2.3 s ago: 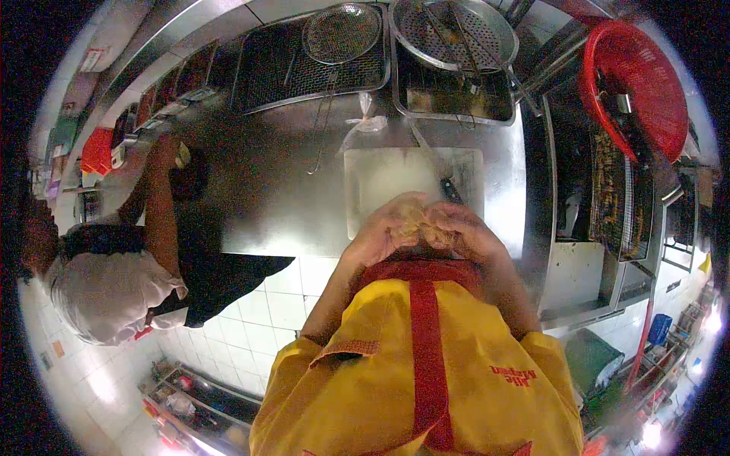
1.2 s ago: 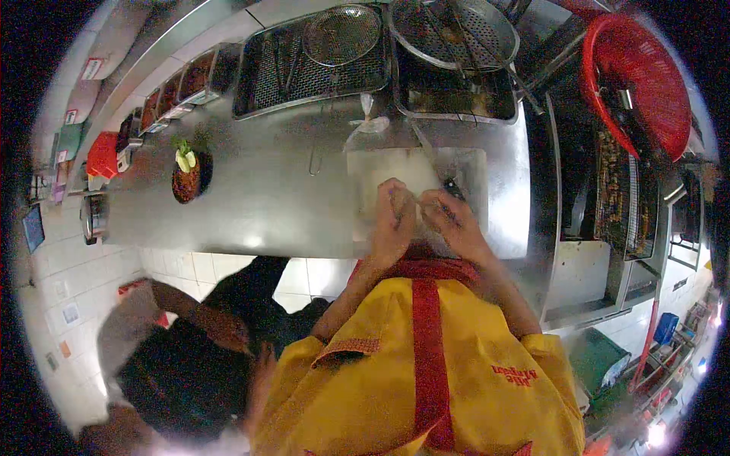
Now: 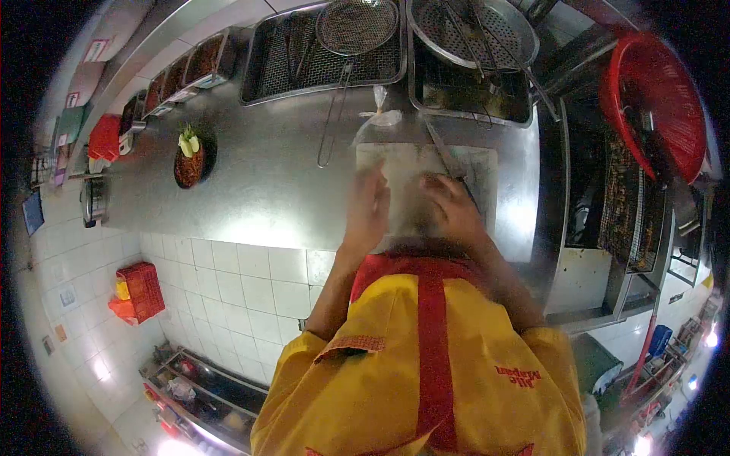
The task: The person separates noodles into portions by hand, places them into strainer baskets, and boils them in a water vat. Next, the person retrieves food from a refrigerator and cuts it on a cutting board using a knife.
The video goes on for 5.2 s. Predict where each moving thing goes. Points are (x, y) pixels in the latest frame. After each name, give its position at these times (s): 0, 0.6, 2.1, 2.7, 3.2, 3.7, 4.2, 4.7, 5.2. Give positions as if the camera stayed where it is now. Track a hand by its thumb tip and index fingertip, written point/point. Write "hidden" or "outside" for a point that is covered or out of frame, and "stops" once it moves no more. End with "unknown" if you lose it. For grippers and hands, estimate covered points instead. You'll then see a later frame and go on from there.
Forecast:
black-handled kitchen knife: (446, 157) (459, 176) (444, 191) (446, 196) (447, 212) (446, 224) (449, 232) (452, 228) (452, 226)
golden fried food piece: (427, 184) (433, 182) (435, 188) (442, 197) (441, 211) (445, 223) (444, 222) (446, 218) (447, 212)
left hand: (393, 193)/(385, 161) (423, 196)/(430, 179) (432, 199)/(428, 187) (434, 211)/(432, 193) (436, 223)/(435, 209) (441, 237)/(436, 228) (441, 235)/(435, 223) (442, 232)/(439, 218) (442, 228)/(438, 215)
right hand: (434, 204)/(427, 184) (466, 210)/(474, 189) (445, 220)/(462, 206) (450, 225)/(463, 214) (455, 243)/(465, 227) (458, 255)/(465, 250) (453, 263)/(464, 263) (459, 257)/(465, 260) (461, 258)/(469, 256)

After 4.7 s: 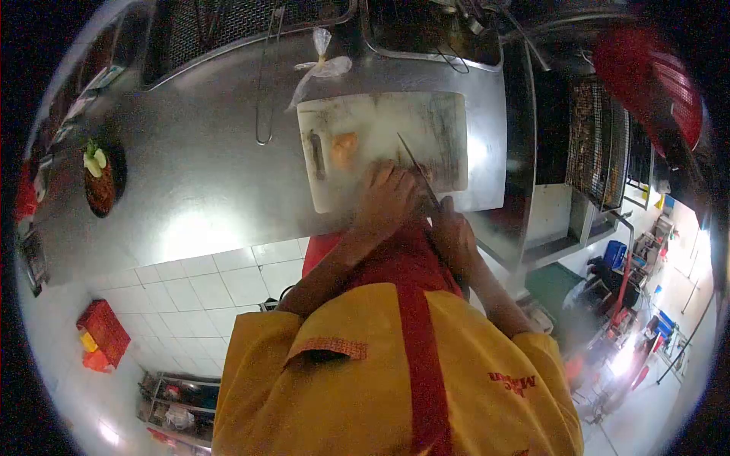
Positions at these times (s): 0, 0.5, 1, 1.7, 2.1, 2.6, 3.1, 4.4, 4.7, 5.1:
black-handled kitchen knife: (428, 186) (428, 184) (427, 182) (429, 185) (424, 179) (425, 180) (433, 203) (435, 184) (415, 189) (394, 179)
orange-brown fried food chunk: (344, 148) (344, 148) (344, 148) (344, 148) (344, 148) (344, 148) (344, 148) (355, 155) (379, 173) (377, 173)
golden fried food piece: (420, 177) (420, 169) (420, 168) (424, 165) (421, 164) (423, 168) (426, 171) (416, 142) stops
left hand: (417, 192)/(411, 176) (417, 188)/(409, 174) (414, 184)/(408, 173) (417, 178)/(410, 169) (417, 180)/(410, 171) (419, 182)/(412, 173) (418, 183)/(411, 169) (372, 166)/(362, 144) (382, 181)/(373, 162) (377, 182)/(367, 165)
right hand: (434, 214)/(439, 215) (436, 215)/(443, 210) (434, 211)/(443, 208) (436, 220)/(448, 208) (430, 214)/(444, 191) (429, 216)/(441, 199) (443, 240)/(452, 227) (443, 207)/(452, 200) (423, 213)/(431, 204) (407, 215)/(402, 196)

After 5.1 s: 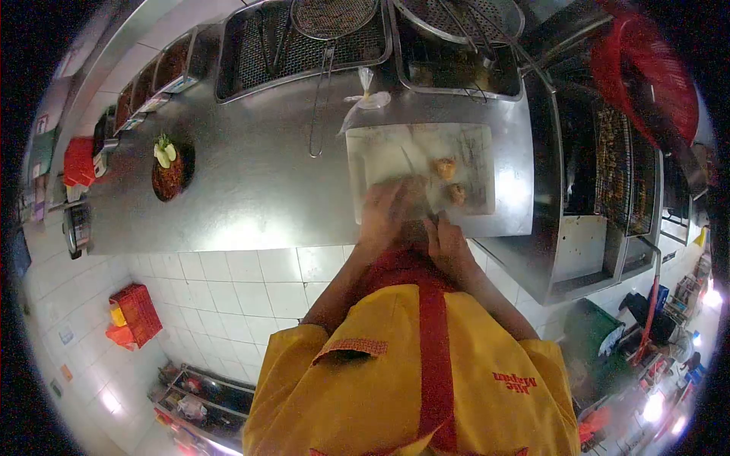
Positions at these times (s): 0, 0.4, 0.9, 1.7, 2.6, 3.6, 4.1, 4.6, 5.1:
black-handled kitchen knife: (425, 199) (425, 202) (419, 198) (427, 223) (423, 222) (426, 221) (431, 238) stops
orange-brown fried food chunk: (411, 194) (413, 186) (415, 187) (423, 205) (422, 203) (417, 187) (420, 184) (423, 183) (416, 175)
left hand: (408, 200)/(401, 184) (408, 198)/(403, 187) (407, 197)/(403, 184) (413, 212)/(415, 204) (418, 208)/(409, 203) (417, 204)/(410, 197) (420, 195)/(407, 195) (424, 197)/(411, 196) (423, 190)/(417, 180)
right hand: (436, 233)/(432, 215) (434, 241)/(435, 224) (427, 232)/(432, 217) (436, 246)/(444, 234) (433, 243)/(439, 235) (436, 253)/(446, 240) (439, 258)/(446, 253) (436, 249)/(441, 243) (441, 251)/(447, 244)

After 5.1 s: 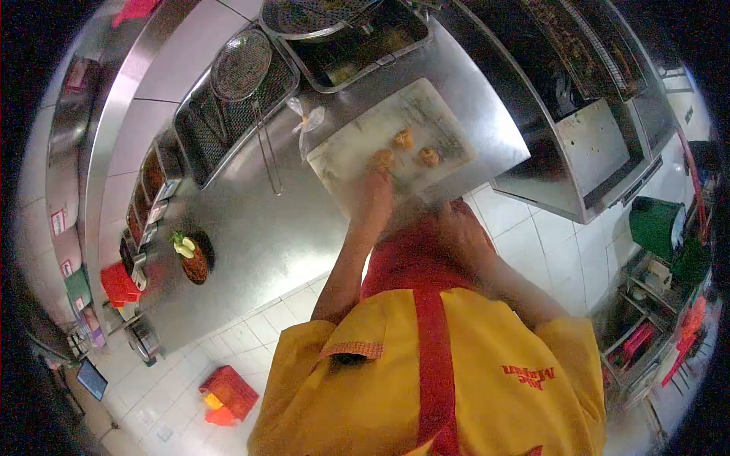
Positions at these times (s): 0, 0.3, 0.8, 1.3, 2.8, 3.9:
black-handled kitchen knife: (428, 207) (444, 219) (413, 184) (431, 208) (426, 126) (426, 126)
orange-brown fried food chunk: (381, 161) (384, 157) (382, 159) (384, 162) (374, 183) (381, 176)
left hand: (389, 171)/(383, 165) (386, 169)/(378, 162) (384, 173)/(377, 168) (384, 171)/(379, 175) (384, 193)/(379, 176) (375, 174)/(376, 181)
right hand: (442, 218)/(446, 208) (461, 241)/(470, 227) (425, 208)/(432, 199) (437, 220)/(443, 207) (383, 192)/(365, 165) (391, 176)/(385, 170)

